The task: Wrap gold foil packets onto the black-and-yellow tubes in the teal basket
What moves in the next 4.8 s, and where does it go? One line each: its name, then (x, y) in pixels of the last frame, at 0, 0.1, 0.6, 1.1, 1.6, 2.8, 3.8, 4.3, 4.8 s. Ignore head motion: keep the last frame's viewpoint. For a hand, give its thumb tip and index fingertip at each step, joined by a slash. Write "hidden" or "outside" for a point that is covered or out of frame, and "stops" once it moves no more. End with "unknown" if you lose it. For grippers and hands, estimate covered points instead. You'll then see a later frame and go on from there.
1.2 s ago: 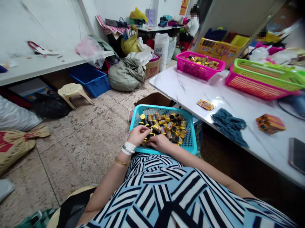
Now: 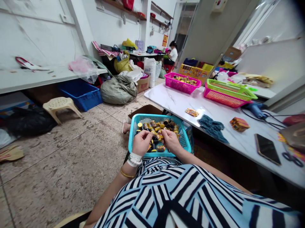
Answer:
gold foil packet: (156, 134) (157, 133) (156, 134) (159, 136) (158, 137) (152, 137) (153, 135) (153, 141) (155, 140)
left hand: (153, 132)/(152, 136) (153, 132)/(153, 137) (155, 132)/(155, 135) (156, 131)/(155, 135) (158, 136)/(158, 136) (151, 134)/(150, 137) (150, 131)/(148, 131) (156, 138)/(156, 138) (156, 137)/(157, 137)
right hand: (161, 130)/(162, 138) (161, 128)/(161, 137) (161, 133)/(162, 141) (164, 136)/(164, 144) (162, 139)/(164, 147) (160, 139)/(158, 132) (158, 138)/(159, 134) (156, 144)/(155, 137) (156, 141)/(157, 138)

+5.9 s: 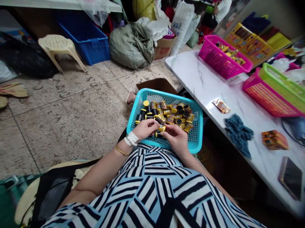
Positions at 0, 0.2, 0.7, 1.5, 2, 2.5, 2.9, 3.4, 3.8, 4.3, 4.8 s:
gold foil packet: (160, 127) (160, 126) (158, 126) (159, 132) (169, 136) hidden hidden hidden hidden hidden hidden
black tube with yellow cap: (161, 128) (160, 127) (159, 126) (160, 133) (169, 136) hidden hidden hidden hidden hidden hidden
gold foil packet: hidden hidden hidden hidden (150, 129) hidden hidden hidden hidden (157, 121) (161, 121)
black tube with yellow cap: hidden hidden hidden hidden (161, 134) (159, 134) (172, 127) (172, 130) (172, 131) (169, 129) hidden
left hand: (162, 124)/(160, 128) (162, 127)/(163, 125) (163, 123)/(160, 128) (164, 120)/(160, 129) (147, 107)/(146, 111) (151, 129)/(149, 128) (150, 129)/(150, 126) (151, 131)/(151, 127) (153, 128)/(147, 131) (158, 120)/(154, 117) (158, 118)/(155, 117)
right hand: (162, 132)/(164, 126) (162, 128)/(162, 130) (160, 131)/(161, 126) (163, 134)/(162, 131) (174, 126)/(172, 125) (161, 136)/(157, 132) (170, 128)/(168, 123) (166, 125)/(166, 128) (165, 125)/(166, 129) (161, 123)/(158, 124) (162, 123)/(163, 133)

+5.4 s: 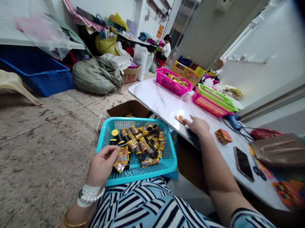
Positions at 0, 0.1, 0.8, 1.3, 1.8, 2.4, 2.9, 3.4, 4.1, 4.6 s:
gold foil packet: (122, 159) (120, 160) (128, 161) (132, 156) (133, 156) (132, 158) (133, 156) (130, 158) stops
black tube with yellow cap: hidden hidden (148, 158) hidden hidden hidden hidden hidden (140, 151) (139, 154)
left hand: (119, 149)/(118, 150) (119, 149)/(117, 150) (129, 153)/(128, 156) (124, 155)/(127, 159) (126, 154)/(126, 157) (127, 154)/(128, 158) stops
right hand: (187, 120)/(192, 119) (189, 125)/(195, 125) (139, 158)/(138, 156) (137, 150)/(140, 162) (138, 151)/(141, 162) (138, 154)/(140, 164) (139, 152)/(143, 164) (133, 158)/(131, 155) (143, 154)/(143, 146) (138, 157)/(140, 151)

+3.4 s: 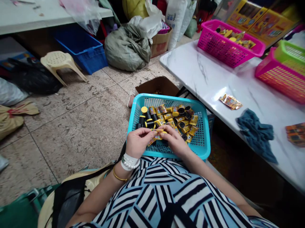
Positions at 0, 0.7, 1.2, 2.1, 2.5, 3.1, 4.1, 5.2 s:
gold foil packet: (158, 134) (157, 132) (157, 132) (157, 135) (160, 134) (162, 135) (163, 142) (153, 142)
black tube with yellow cap: hidden (168, 130) (166, 132) (163, 135) (162, 134) (163, 135) (163, 142) (153, 142)
left hand: (157, 132)/(155, 134) (158, 131)/(156, 132) (157, 130)/(155, 132) (165, 137)/(161, 132) (161, 131)/(160, 131) (166, 137)/(166, 131) (165, 130)/(162, 142) (148, 126)/(147, 126)
right hand: (160, 134)/(159, 131) (172, 132)/(172, 125) (166, 134)/(168, 129) (166, 140)/(165, 126) (166, 139)/(165, 131) (166, 137)/(166, 133) (164, 148)/(162, 144) (152, 137)/(154, 136)

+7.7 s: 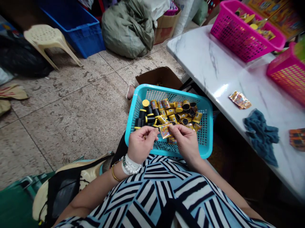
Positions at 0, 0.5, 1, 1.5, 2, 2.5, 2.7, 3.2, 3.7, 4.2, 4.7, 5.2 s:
gold foil packet: (165, 131) (158, 129) (146, 119) (151, 124) (158, 126) (160, 128) (161, 127) (160, 129) (161, 134) (165, 135) (163, 133) (164, 133)
black tube with yellow cap: hidden hidden (159, 123) (161, 120) (175, 128) (172, 128) (171, 128) (169, 129) (165, 135) (167, 136) (164, 132) (165, 135)
left hand: (159, 128)/(158, 134) (157, 129)/(155, 132) (145, 117)/(140, 121) (153, 122)/(148, 122) (161, 126)/(157, 126) (161, 125)/(157, 127) (161, 125)/(156, 127) (167, 133)/(164, 123) (169, 133)/(169, 128) (171, 139)/(174, 133) (166, 133)/(165, 130) (166, 130)/(163, 136)
right hand: (169, 126)/(168, 134) (163, 130)/(160, 134) (180, 119)/(176, 109) (162, 123)/(159, 122) (176, 134)/(176, 124) (170, 131)/(175, 125) (168, 132)/(175, 125) (169, 136)/(175, 125) (172, 141)/(170, 129) (171, 141)/(169, 132) (167, 135)/(165, 136) (168, 138)/(168, 133)

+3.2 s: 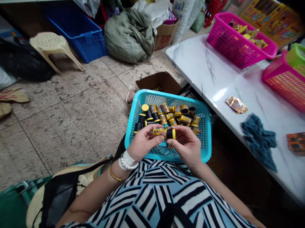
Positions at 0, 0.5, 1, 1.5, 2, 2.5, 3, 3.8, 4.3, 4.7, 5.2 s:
gold foil packet: (159, 133) (160, 138) (164, 139) (162, 137) (163, 137) (162, 137) (165, 140) (171, 145) stops
black tube with yellow cap: (168, 134) (164, 139) (166, 140) (163, 136) (164, 139) (163, 139) (166, 140) (171, 145) stops
gold foil packet: (237, 104) (237, 104) (237, 104) (237, 104) (237, 104) (237, 104) (237, 104) (237, 104) (237, 104) (232, 98) (235, 99)
left hand: (165, 137)/(163, 127) (168, 138)/(168, 132) (170, 143)/(173, 137) (165, 137)/(164, 134) (165, 134)/(162, 140) (166, 135)/(162, 141) (165, 131)/(168, 139) (129, 115)/(131, 117) (129, 117)/(128, 102) unknown
right hand: (168, 140)/(174, 129) (171, 145)/(168, 134) (169, 145)/(168, 136) (166, 139)/(164, 140) (167, 142)/(167, 138) (165, 143)/(164, 135) (164, 145)/(163, 133) (196, 121)/(201, 128) (271, 126)/(266, 129) (233, 102)/(231, 99) (239, 102)/(236, 105)

